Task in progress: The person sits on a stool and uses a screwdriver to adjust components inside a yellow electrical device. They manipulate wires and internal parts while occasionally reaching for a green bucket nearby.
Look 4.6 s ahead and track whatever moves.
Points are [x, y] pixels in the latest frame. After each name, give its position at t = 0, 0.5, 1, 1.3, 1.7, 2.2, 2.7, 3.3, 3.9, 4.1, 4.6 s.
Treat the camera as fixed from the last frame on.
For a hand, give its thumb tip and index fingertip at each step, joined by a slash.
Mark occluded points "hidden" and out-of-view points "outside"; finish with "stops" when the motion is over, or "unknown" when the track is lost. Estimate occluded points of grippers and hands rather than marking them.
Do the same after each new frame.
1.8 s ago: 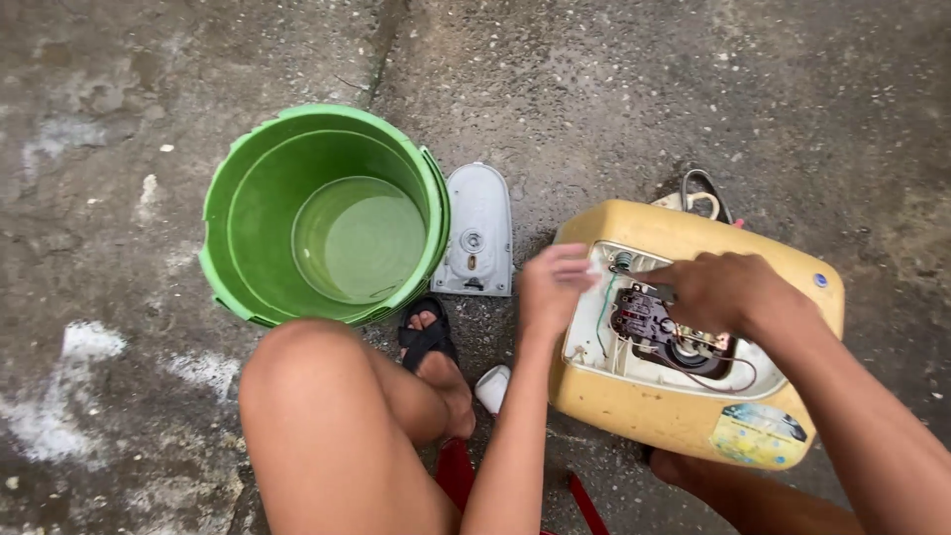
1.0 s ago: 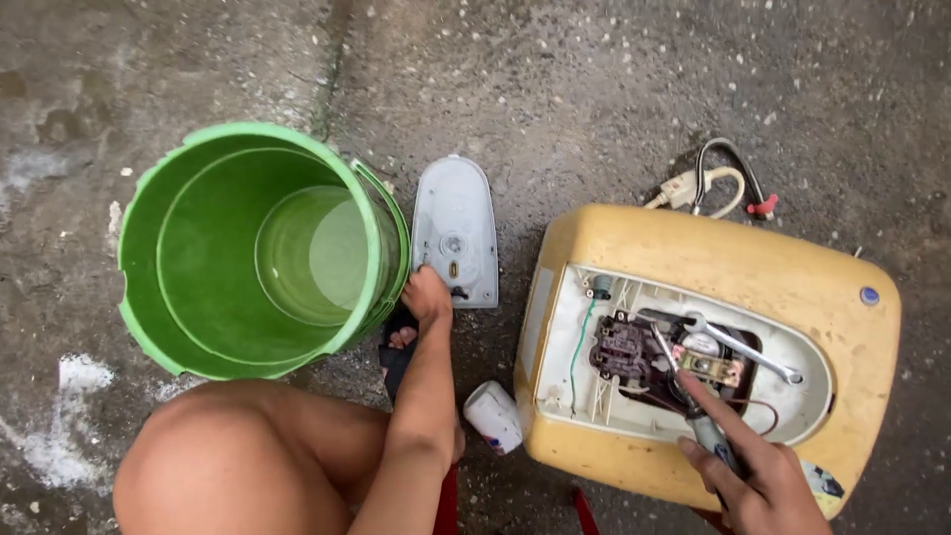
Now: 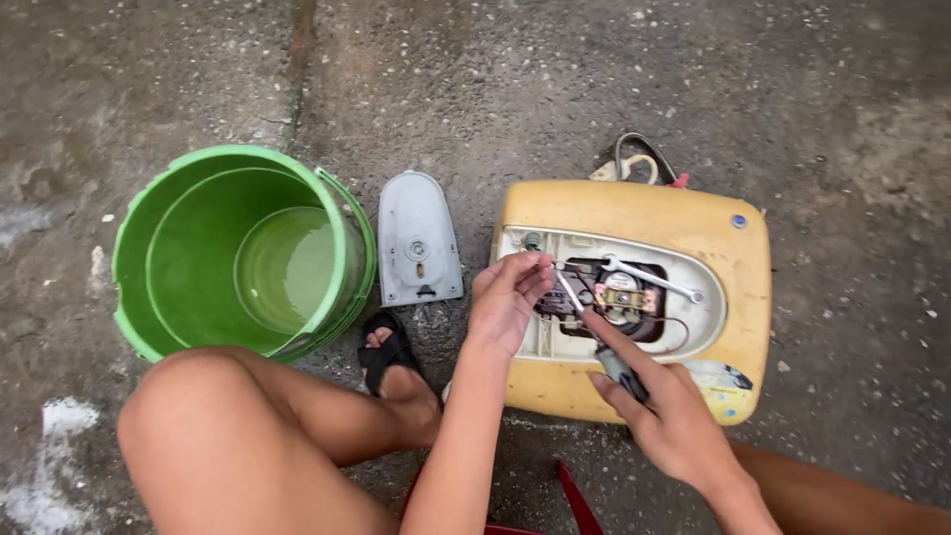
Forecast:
screwdriver with gray and black handle: [606, 354] [602, 356] [609, 379] [625, 387] [603, 296] [586, 262] [573, 241] [570, 233] [567, 233] [560, 232] [538, 224]
left hand: [534, 257]/[540, 257] [541, 259]/[542, 241] [552, 276]/[551, 260] [588, 287]/[574, 276] [549, 255]/[535, 266] [535, 253]/[535, 270] [537, 255]/[533, 277] [530, 268]/[523, 259] [533, 262]/[515, 253] [532, 263]/[517, 254] [546, 257]/[533, 241]
right hand: [599, 379]/[585, 311] [595, 382]/[582, 311] [603, 403]/[586, 329] [611, 403]/[600, 334] [588, 325]/[566, 294] [587, 284]/[552, 264] [580, 258]/[544, 256] [574, 245]/[547, 240] [580, 241]/[566, 248] [574, 238]/[564, 204] [534, 225]/[544, 171]

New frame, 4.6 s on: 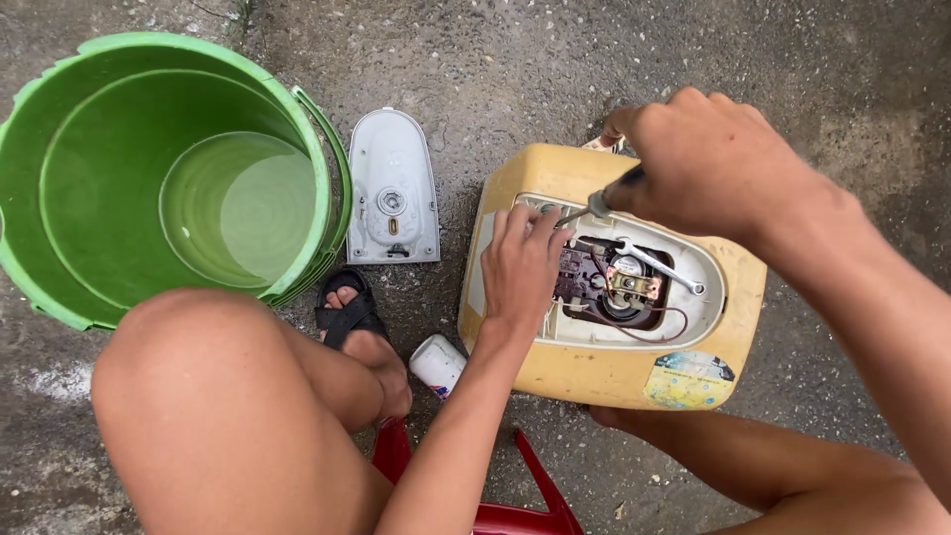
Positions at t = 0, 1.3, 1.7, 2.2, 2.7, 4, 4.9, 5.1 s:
screwdriver with gray and black handle: [603, 201] [632, 226] [647, 212] [629, 224] [629, 225] [638, 226] [630, 224] [625, 232]
right hand: [604, 203]/[618, 139] [606, 177]/[695, 212] [723, 202]/[686, 172] [636, 196]/[688, 146] [642, 189]/[699, 202] [611, 172]/[692, 236] [633, 211]/[681, 186] [597, 186]/[695, 232]

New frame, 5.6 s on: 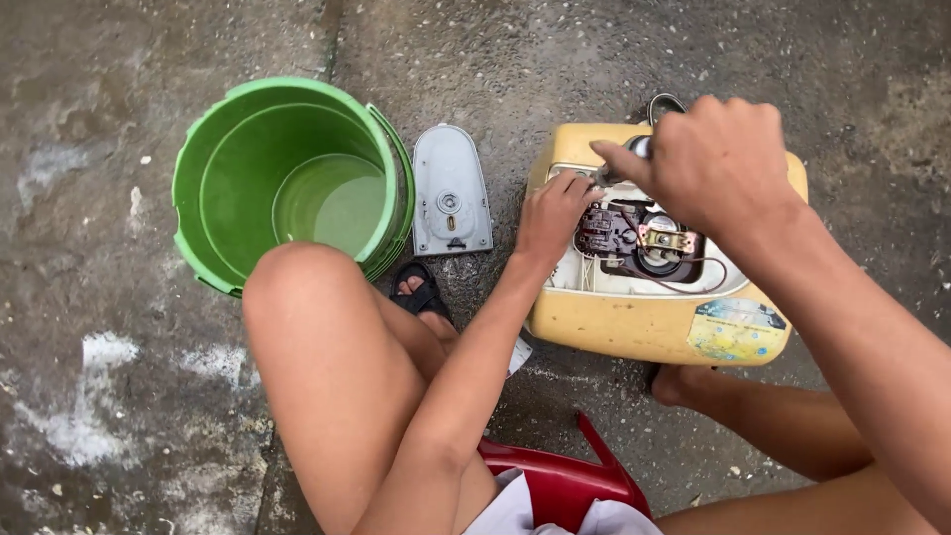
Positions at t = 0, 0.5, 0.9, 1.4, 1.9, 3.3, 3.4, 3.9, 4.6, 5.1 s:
screwdriver with gray and black handle: [614, 169] [622, 162] [619, 156] [615, 165] [628, 171] [629, 155] [629, 156] [623, 160] [623, 159] [635, 154]
right hand: [594, 150]/[689, 177] [608, 138]/[708, 148] [640, 142]/[681, 113] [644, 165]/[659, 134] [634, 182]/[668, 123] [609, 102]/[719, 139] [607, 112]/[713, 156] [595, 119]/[704, 150] [651, 156]/[668, 114] [622, 145]/[698, 93]

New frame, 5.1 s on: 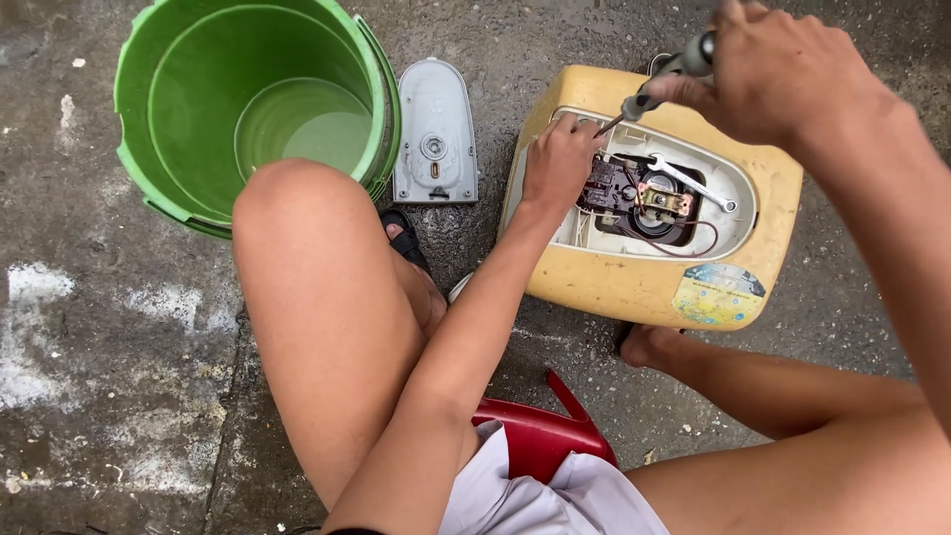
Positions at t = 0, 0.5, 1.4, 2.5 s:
screwdriver with gray and black handle: [651, 97] [630, 111] [636, 98] [601, 91]
right hand: [641, 83]/[725, 34] [647, 121]/[666, 95] [653, 107]/[643, 85] [601, 98]/[625, 73]

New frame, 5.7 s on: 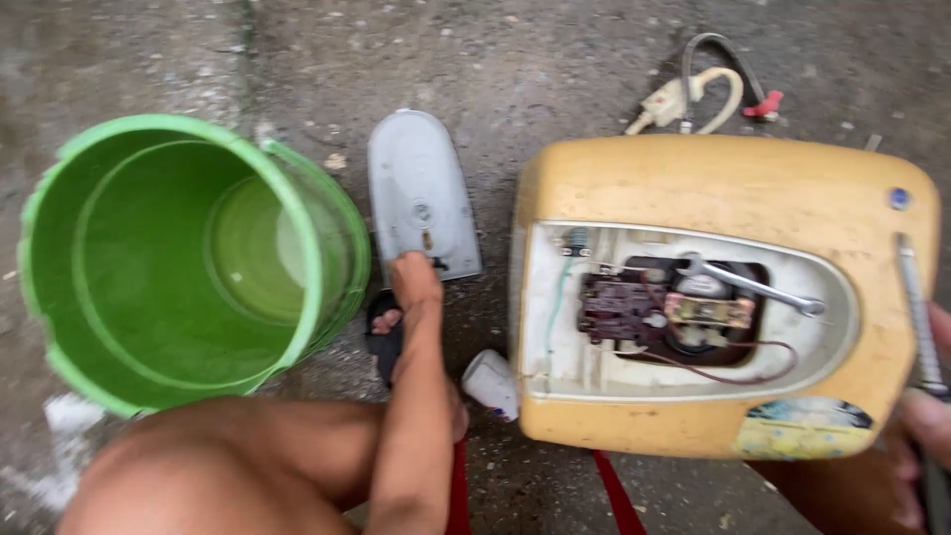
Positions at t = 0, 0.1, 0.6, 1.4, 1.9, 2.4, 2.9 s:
screwdriver with gray and black handle: [930, 379] [931, 397] [949, 414] outside [897, 378] [826, 309] [840, 313]
small black plastic clamp: [438, 265] [438, 265] [440, 265] hidden hidden [769, 307] [766, 307]
left hand: [427, 264]/[421, 269] [432, 260]/[422, 268] [440, 265]/[438, 269] [863, 364]/[878, 362] [877, 394]/[885, 398] [799, 326]/[783, 310] [764, 330]/[779, 308]
right hand: [915, 401]/[918, 311] [908, 411]/[933, 303] [913, 438]/[925, 324] [930, 376]/[894, 391] [826, 372]/[830, 366] [788, 325]/[784, 304] [792, 321]/[803, 322]

